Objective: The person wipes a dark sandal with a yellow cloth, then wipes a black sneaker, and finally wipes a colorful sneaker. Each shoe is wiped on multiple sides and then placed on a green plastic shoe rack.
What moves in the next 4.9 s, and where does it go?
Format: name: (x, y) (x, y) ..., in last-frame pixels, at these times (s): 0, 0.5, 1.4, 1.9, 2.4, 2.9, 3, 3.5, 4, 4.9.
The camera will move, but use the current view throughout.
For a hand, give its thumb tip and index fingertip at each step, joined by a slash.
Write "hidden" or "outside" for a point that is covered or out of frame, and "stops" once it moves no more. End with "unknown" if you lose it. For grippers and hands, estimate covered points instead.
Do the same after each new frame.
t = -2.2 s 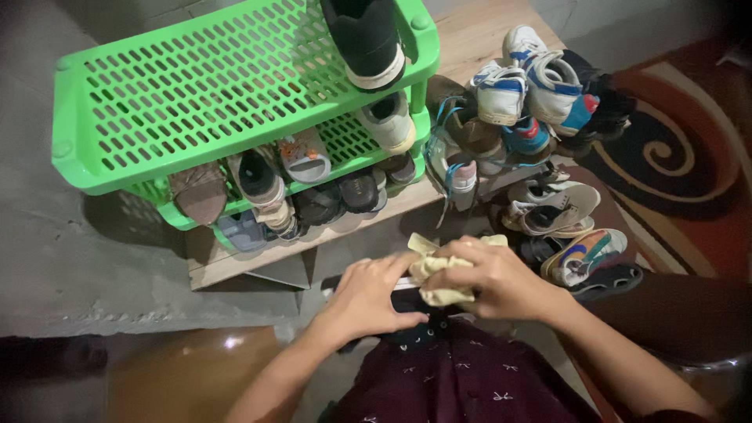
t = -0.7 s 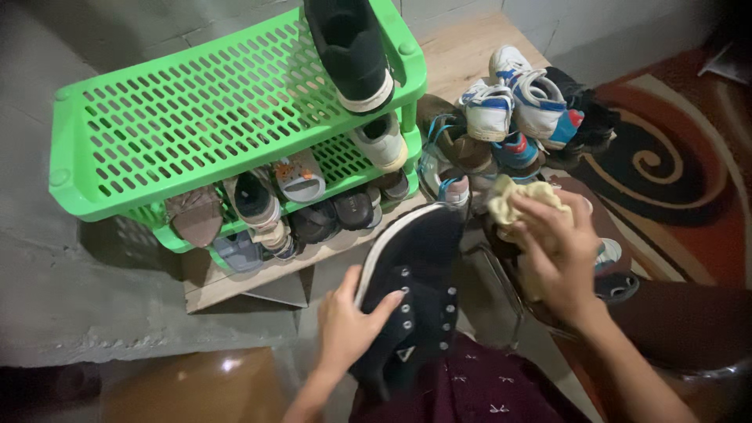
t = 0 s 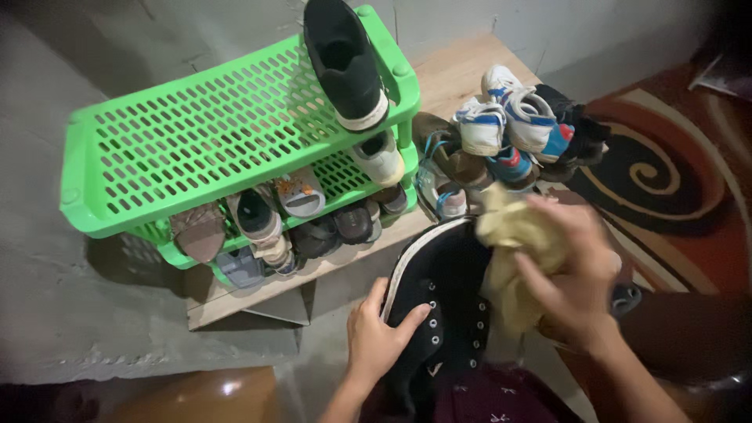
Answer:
yellow cloth: (517, 244) (448, 227) (474, 268) (460, 298) (479, 259) (446, 261) (460, 267) (442, 245) (453, 282) (483, 346)
black sneaker with white sole: (439, 308) (436, 311) (425, 305) (409, 319) (411, 316) (405, 299) (413, 300) (401, 284) (390, 278) (406, 267)
left hand: (424, 306)/(397, 290) (425, 300)/(395, 299) (410, 308)/(387, 299) (392, 320)/(369, 303) (389, 320)/(360, 295) (384, 295)/(373, 275) (389, 298)/(378, 277) (376, 276)/(379, 270) (363, 271)/(384, 266) (388, 296)/(374, 273)
right hand: (517, 253)/(538, 198) (444, 264)/(445, 224) (495, 285)/(459, 265) (476, 307)/(455, 286) (477, 256)/(472, 233) (460, 289)/(448, 258) (467, 294)/(460, 264) (463, 287)/(450, 252) (468, 297)/(449, 264) (487, 326)/(478, 273)

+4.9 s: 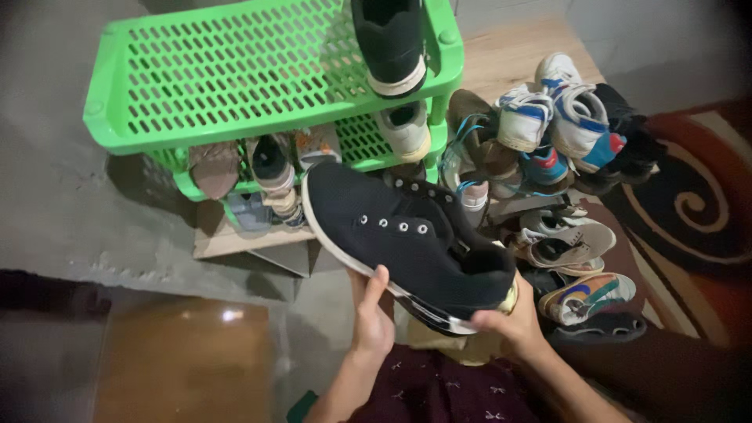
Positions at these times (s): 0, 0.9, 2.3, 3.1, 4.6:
yellow cloth: (464, 341) (483, 284) (392, 161) (400, 179) (530, 178)
black sneaker with white sole: (405, 247) (396, 268) (318, 77) (340, 56) (324, 33)
left hand: (380, 271)/(373, 245) (415, 285)/(350, 284) (301, 119)/(276, 87) (337, 132)/(319, 94) (472, 202)/(472, 161)
right hand: (472, 322)/(478, 269) (495, 306)/(475, 287) (360, 185)/(372, 152) (405, 184)/(409, 145) (504, 188)/(550, 147)

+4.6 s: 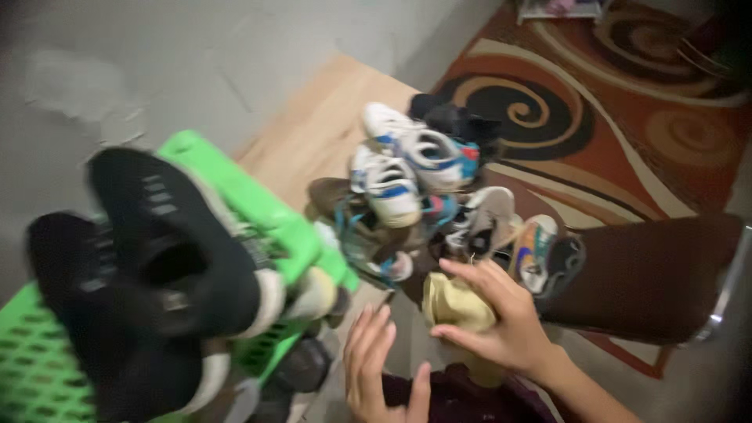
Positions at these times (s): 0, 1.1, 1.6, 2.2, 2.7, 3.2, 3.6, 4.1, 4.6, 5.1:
yellow cloth: (456, 308) (595, 272) (600, 287) (625, 299) (639, 265) (570, 328) (460, 369) outside outside outside
multicolored Nike sneaker: (532, 253) (532, 253) (507, 250) (562, 255) (605, 261) (520, 344) outside outside outside outside
left hand: (421, 366)/(389, 334) (503, 308)/(504, 294) (499, 298)/(496, 291) (550, 302)/(536, 279) (630, 369)/(613, 338) (522, 383)/(464, 326) outside outside outside outside
right hand: (439, 330)/(449, 263) (603, 270)/(616, 249) (607, 294)/(621, 271) (639, 288)/(648, 272) (613, 286)/(616, 230) (559, 370)/(545, 284) (483, 415)/(474, 374) outside outside outside

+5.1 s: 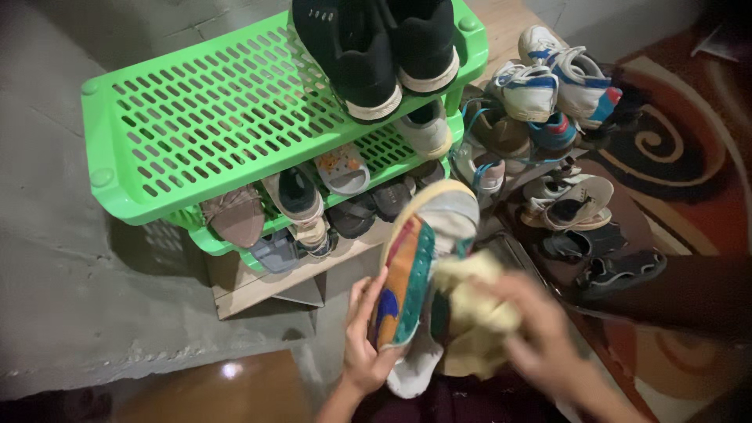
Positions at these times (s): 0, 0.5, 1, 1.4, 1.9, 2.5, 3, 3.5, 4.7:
yellow cloth: (476, 308) (475, 298) (444, 308) (461, 227) (470, 320) (473, 315) (449, 300) (439, 278) (493, 268)
multicolored Nike sneaker: (417, 282) (420, 288) (382, 257) (411, 267) (407, 268) (408, 302) (383, 328) (370, 315) (424, 286)
left hand: (408, 335)/(382, 269) (399, 332)/(378, 269) (360, 300)/(362, 267) (382, 306)/(371, 260) (394, 300)/(371, 258) (440, 369)/(422, 339) (432, 349)/(410, 338) (411, 319)/(397, 304) (430, 329)/(413, 325)
right hand: (502, 322)/(485, 281) (499, 304)/(478, 269) (465, 336)/(440, 299) (476, 278)/(462, 234) (433, 380)/(470, 288) (464, 360)/(456, 291) (444, 352)/(443, 293) (443, 330)/(432, 290) (471, 301)/(495, 233)

